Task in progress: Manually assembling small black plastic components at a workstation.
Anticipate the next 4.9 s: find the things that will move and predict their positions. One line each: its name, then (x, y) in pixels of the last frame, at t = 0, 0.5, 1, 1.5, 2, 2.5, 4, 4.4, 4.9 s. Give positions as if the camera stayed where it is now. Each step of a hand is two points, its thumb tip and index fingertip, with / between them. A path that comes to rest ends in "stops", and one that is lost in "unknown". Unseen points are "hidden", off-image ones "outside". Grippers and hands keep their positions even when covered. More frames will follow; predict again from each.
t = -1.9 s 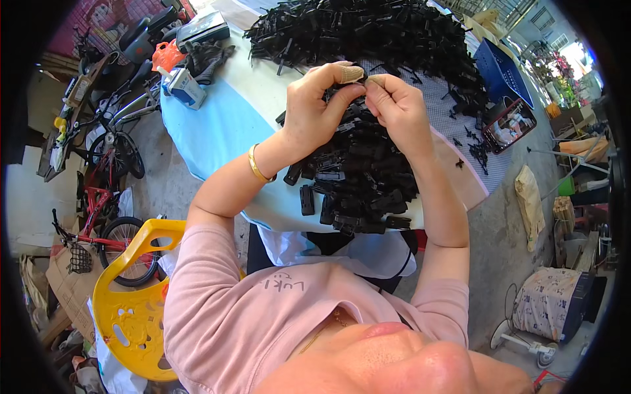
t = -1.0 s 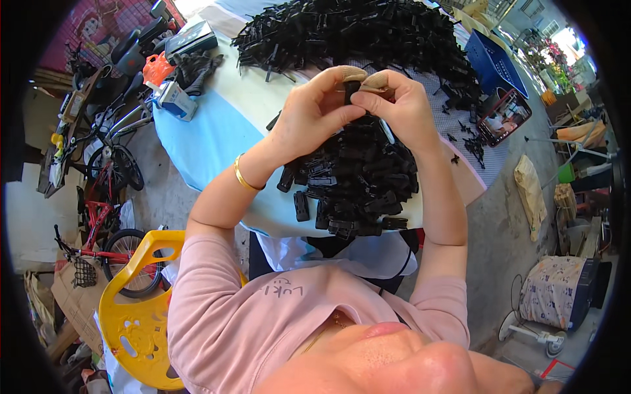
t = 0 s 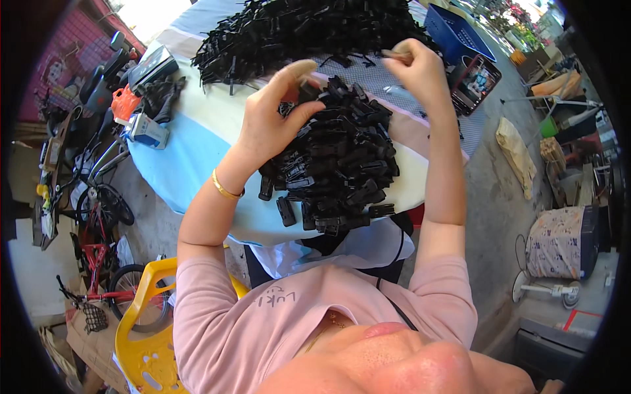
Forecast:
thin metal trimming knife: (392, 56) (377, 66) (360, 77) (339, 93) (327, 76) (322, 91) (315, 83) (312, 85) (320, 81)
black plastic clip: hidden hidden (394, 58) (312, 53) (299, 78) (306, 78) (300, 80) (302, 83) (268, 64)
left hand: (317, 103)/(313, 68) (338, 128)/(338, 102) (317, 100)/(318, 83) (306, 89)/(311, 59) (288, 73)/(295, 58) (314, 94)/(302, 56) (305, 90)/(300, 72) (310, 94)/(302, 77) (260, 64)/(272, 50)
right hand: (387, 60)/(395, 54) (439, 80)/(440, 74) (392, 55)/(393, 45) (319, 56)/(314, 43) (321, 79)/(320, 65) (319, 79)/(318, 78) (324, 80)/(321, 78) (316, 84)/(315, 89) (313, 85)/(319, 77)

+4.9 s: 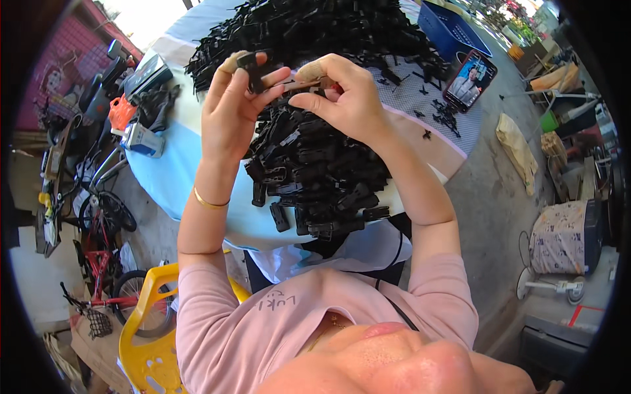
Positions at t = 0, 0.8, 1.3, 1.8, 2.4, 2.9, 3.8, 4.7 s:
thin metal trimming knife: (304, 86) (300, 85) (298, 89) (321, 65) (396, 70) (326, 71) (294, 92) (326, 85)
black plastic clip: (251, 72) (281, 84) (283, 85) (278, 87) (301, 105) hidden hidden hidden
black plastic clip: hidden hidden hidden hidden hidden (304, 63) (283, 90) (301, 107)
left hand: (243, 73)/(255, 57) (291, 97)/(287, 65) (293, 97)/(288, 71) (280, 93)/(282, 72) (305, 118)/(302, 80) (310, 116)/(282, 60) (292, 99)/(283, 74) (279, 131)/(292, 83)
right hand: (297, 90)/(303, 81) (304, 83)/(303, 79) (303, 88)/(293, 86) (326, 68)/(325, 66) (393, 76)/(400, 70) (310, 79)/(308, 75) (299, 92)/(294, 95) (314, 92)/(304, 84)

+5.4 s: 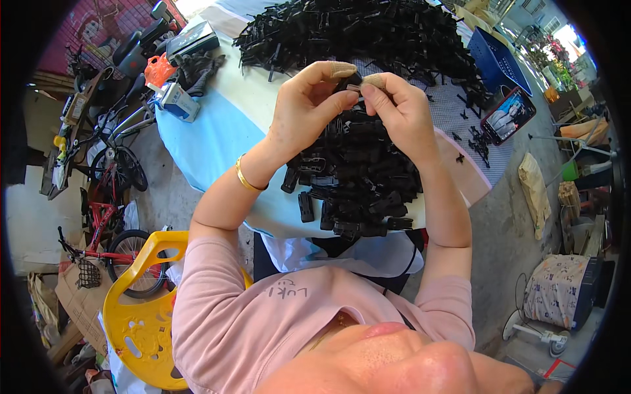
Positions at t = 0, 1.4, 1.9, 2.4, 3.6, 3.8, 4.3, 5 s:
thin metal trimming knife: (357, 89) (365, 83) (355, 82) (351, 88) (381, 84) (357, 87) (376, 87) (427, 72)
black plastic clip: hidden (354, 72) (348, 74) (341, 83) (354, 86) (350, 80) (347, 89) hidden
left hand: (354, 98)/(351, 75) (359, 109)/(349, 49) (351, 91)/(349, 55) (352, 95)/(348, 71) (353, 100)/(350, 85) (350, 92)/(345, 70) (359, 98)/(357, 79) (351, 57)/(358, 50)
right hand: (366, 88)/(361, 90) (352, 88)/(347, 85) (364, 79)/(354, 79) (358, 87)/(349, 86) (369, 89)/(364, 76) (366, 88)/(364, 88) (376, 88)/(374, 81) (422, 80)/(427, 72)

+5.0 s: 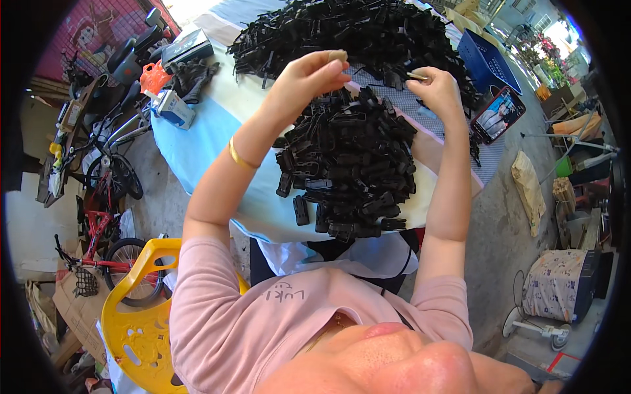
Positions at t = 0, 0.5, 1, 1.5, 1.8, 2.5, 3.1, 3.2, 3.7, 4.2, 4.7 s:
thin metal trimming knife: (417, 76) (382, 88) (380, 77) (378, 75) (386, 82) (401, 77) (385, 76) (384, 77) (387, 93) (382, 91) (393, 72)
black plastic clip: hidden (367, 85) (370, 68) (367, 70) (371, 84) (384, 77) (374, 71) (374, 71) hidden hidden hidden
black plastic clip: hidden hidden hidden hidden hidden hidden hidden hidden hidden (364, 89) (373, 65)
left hand: (343, 64)/(349, 57) (360, 70)/(382, 74) (381, 83)/(379, 59) (377, 83)/(376, 59) (383, 102)/(384, 54) (383, 91)/(378, 85) (377, 85)/(376, 67) (377, 84)/(376, 68) (372, 120)/(376, 98) (362, 114)/(378, 76) (370, 81)/(377, 61)
right hand: (413, 84)/(418, 76) (390, 86)/(380, 70) (387, 74)/(377, 70) (385, 76)/(374, 75) (377, 90)/(382, 74) (393, 81)/(389, 69) (387, 77)/(380, 84) (386, 77)/(380, 83) (379, 101)/(387, 90) (381, 99)/(382, 83) (396, 75)/(391, 70)

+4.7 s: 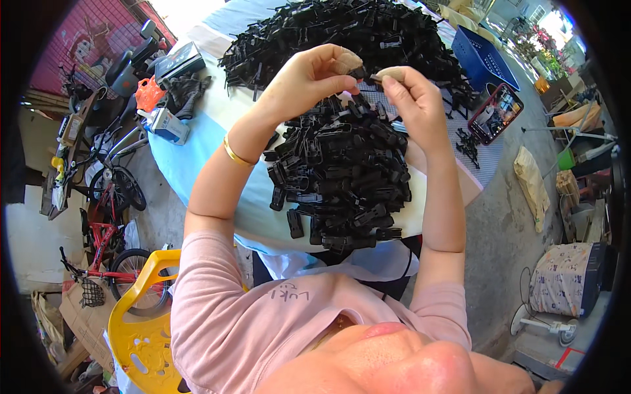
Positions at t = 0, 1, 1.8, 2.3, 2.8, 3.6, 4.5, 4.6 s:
thin metal trimming knife: (378, 78) (387, 74) (366, 81) (363, 84) (390, 87) (356, 92) (362, 79) (363, 80)
black plastic clip: (357, 73) (338, 55) (355, 75) (350, 80) hidden hidden hidden hidden
left hand: (354, 90)/(361, 68) (335, 53)/(347, 36) (362, 91)/(365, 65) (356, 86)/(357, 71) (360, 150)/(372, 124) (344, 73)/(358, 49) (357, 83)/(357, 66) (357, 83)/(357, 67)
right hand: (380, 81)/(376, 76) (372, 82)/(378, 70) (372, 82)/(362, 80) (365, 83)/(357, 83) (394, 87)/(390, 83) (356, 94)/(356, 88) (365, 80)/(360, 88) (365, 81)/(359, 88)

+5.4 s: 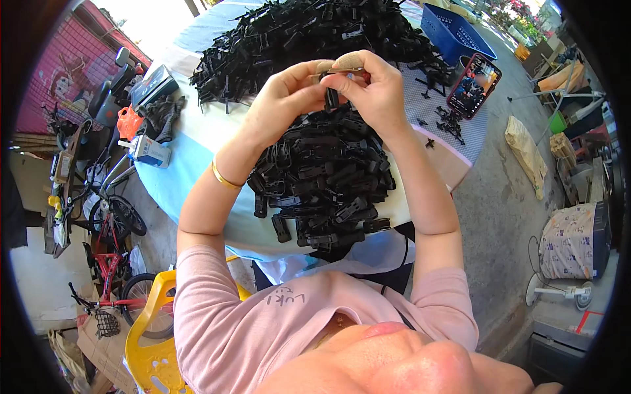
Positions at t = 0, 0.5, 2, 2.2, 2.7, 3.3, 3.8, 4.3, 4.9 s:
thin metal trimming knife: (343, 71) (324, 76) (320, 81) (332, 63) (330, 73) (320, 77) (359, 69) (345, 82) (326, 76)
black plastic clip: (331, 95) (314, 74) hidden hidden hidden hidden hidden hidden hidden
black plastic clip: hidden hidden (309, 65) (300, 62) (311, 66) (308, 73) (338, 86) (322, 74) (314, 76)
left hand: (323, 83)/(332, 66) (325, 85)/(323, 60) (309, 78)/(317, 51) (313, 73)/(309, 47) (322, 78)/(317, 54) (323, 82)/(315, 62) (318, 122)/(326, 51) (321, 87)/(319, 80) (319, 84)/(317, 69)
right hand: (327, 79)/(334, 68) (332, 73)/(324, 78) (313, 88)/(311, 81) (335, 68)/(326, 62) (335, 69)/(322, 70) (326, 75)/(318, 79) (343, 74)/(336, 65) (338, 74)/(330, 64) (325, 78)/(323, 84)

